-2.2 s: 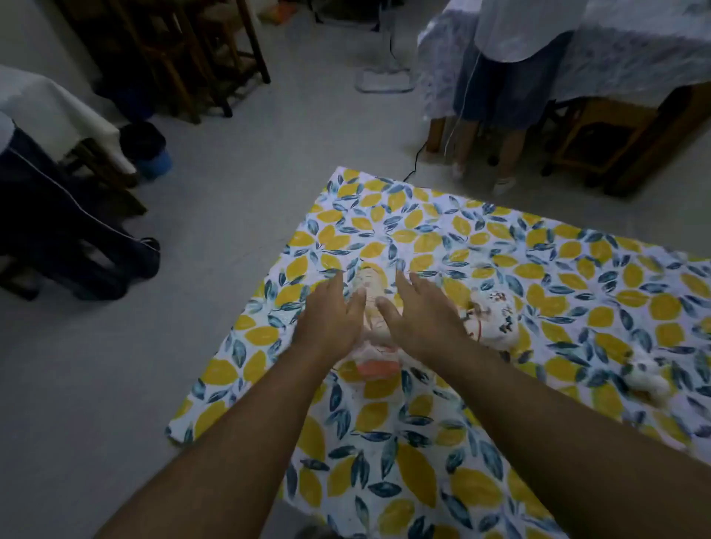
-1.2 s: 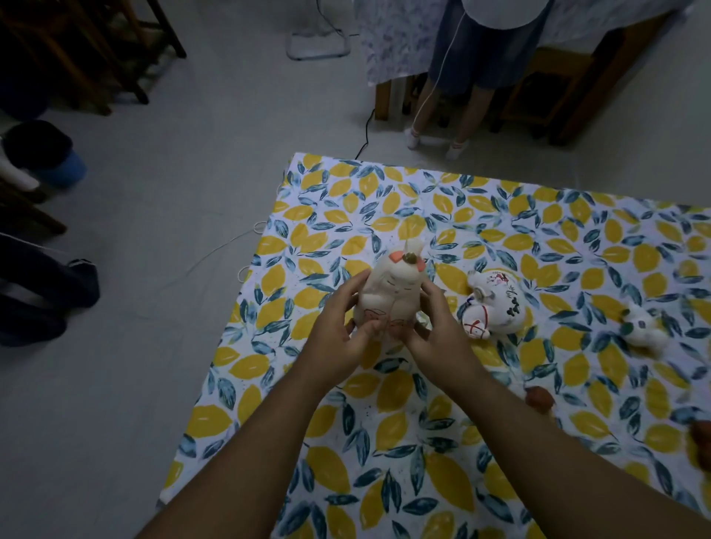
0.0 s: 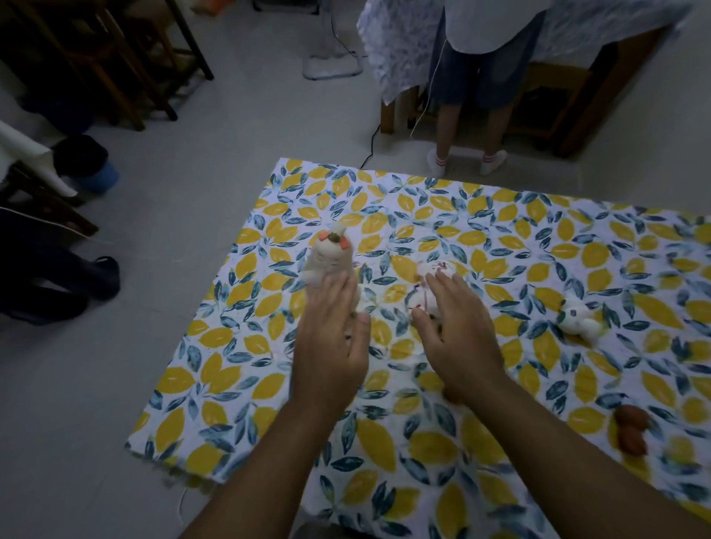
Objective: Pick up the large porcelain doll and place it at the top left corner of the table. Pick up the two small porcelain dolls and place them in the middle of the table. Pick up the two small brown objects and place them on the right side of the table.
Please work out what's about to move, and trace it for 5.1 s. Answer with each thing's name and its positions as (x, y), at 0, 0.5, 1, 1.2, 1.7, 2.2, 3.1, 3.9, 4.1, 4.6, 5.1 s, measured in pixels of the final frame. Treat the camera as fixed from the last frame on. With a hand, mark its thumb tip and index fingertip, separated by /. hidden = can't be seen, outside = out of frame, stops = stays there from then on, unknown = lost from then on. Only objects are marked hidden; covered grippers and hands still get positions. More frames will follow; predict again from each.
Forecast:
painted porcelain lucky cat: (431, 287) (447, 287) (482, 278) (474, 287) (431, 304) (431, 304) (424, 311) stops
tiny white porcelain figurine: (579, 319) (576, 309) (551, 313) (523, 315) (477, 319) (486, 333) stops
small brown gourd: (451, 395) (451, 395) (451, 395) (451, 395) (451, 395) (451, 395) (480, 386) (561, 345) (556, 344) (554, 346) (557, 351)
small brown gourd: (631, 429) (631, 429) (631, 429) (631, 429) (631, 429) (631, 429) (632, 423) (616, 346) (608, 345) (604, 360) (608, 360)
left hand: (364, 311)/(351, 276) (450, 290)/(424, 265) (498, 287)/(464, 245) (482, 300)/(463, 256) (433, 318)/(420, 280) (433, 318)/(418, 280) (486, 400)/(477, 377) (585, 360)/(564, 343) (580, 358)/(557, 341) (579, 357)/(555, 343) (581, 372)/(546, 332)
right hand: (416, 307)/(429, 273) (581, 312)/(584, 297) (543, 316)/(550, 288) (513, 318)/(514, 290) (469, 328)/(475, 296) (478, 342)/(485, 309) (616, 428)/(640, 410) (602, 355)/(599, 323) (589, 353)/(597, 327) (587, 371)/(594, 348) (605, 367)/(613, 329)

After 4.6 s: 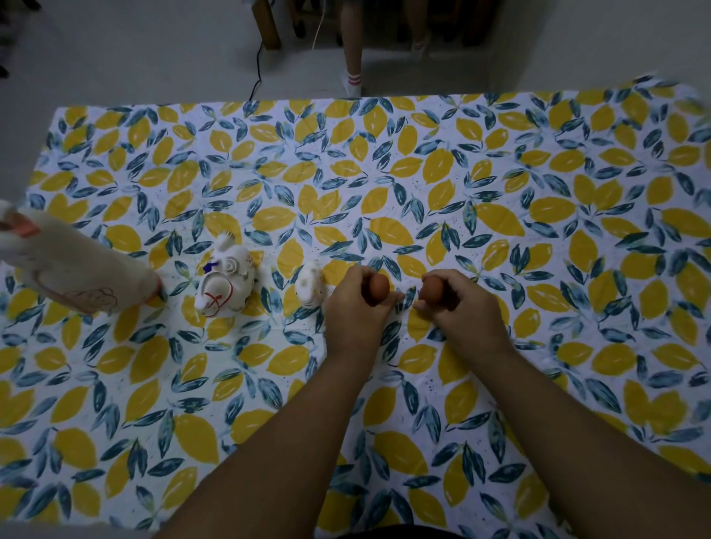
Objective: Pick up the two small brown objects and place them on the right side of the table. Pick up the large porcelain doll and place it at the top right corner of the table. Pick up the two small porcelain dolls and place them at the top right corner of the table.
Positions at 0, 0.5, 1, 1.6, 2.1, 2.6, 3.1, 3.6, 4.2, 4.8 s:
large porcelain doll: (72, 264) (72, 264) (72, 264) (59, 266) (148, 194) outside outside outside outside outside
left hand: (403, 294)/(377, 284) (375, 322)/(345, 280) (64, 351)/(22, 310) (28, 294)/outside (54, 205)/(74, 140) outside outside outside (456, 181)/(443, 150) (233, 288)/(212, 245)
right hand: (416, 306)/(423, 280) (403, 309)/(417, 261) (104, 329)/(124, 258) (51, 296)/(48, 245) (128, 259)/(160, 149) outside outside outside (472, 208)/(507, 170) (307, 308)/(298, 254)

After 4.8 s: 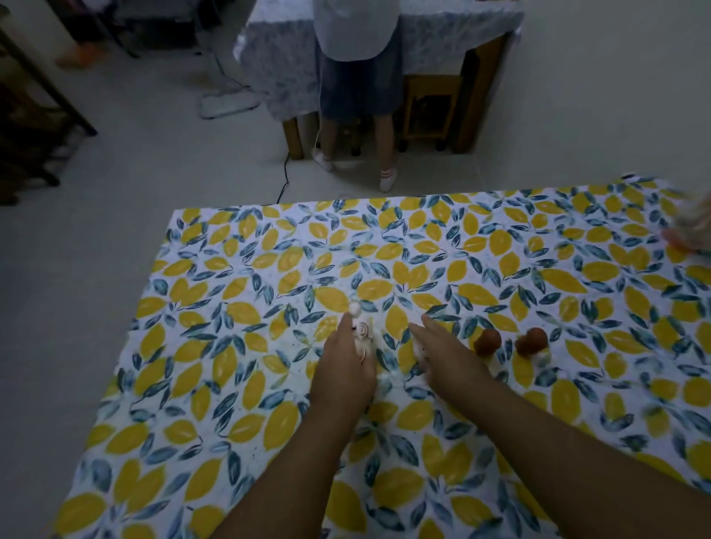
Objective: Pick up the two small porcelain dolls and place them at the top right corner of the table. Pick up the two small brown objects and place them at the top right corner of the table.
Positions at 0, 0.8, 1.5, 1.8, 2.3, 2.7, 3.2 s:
painted porcelain lucky cat: (362, 335) (703, 282) outside outside stops
tiny white porcelain figurine: (419, 349) outside outside stops
small brown gourd: (487, 342) hidden hidden hidden hidden hidden outside
small brown gourd: (531, 341) (531, 341) (531, 341) (531, 341) (531, 341) (530, 348) outside
left hand: (370, 347)/(345, 311) (687, 302)/(685, 276) outside outside (548, 335)/(523, 301) (507, 353)/(508, 331) outside
right hand: (426, 363)/(411, 317) outside outside outside (566, 352)/(564, 309) (546, 364)/(535, 337) outside

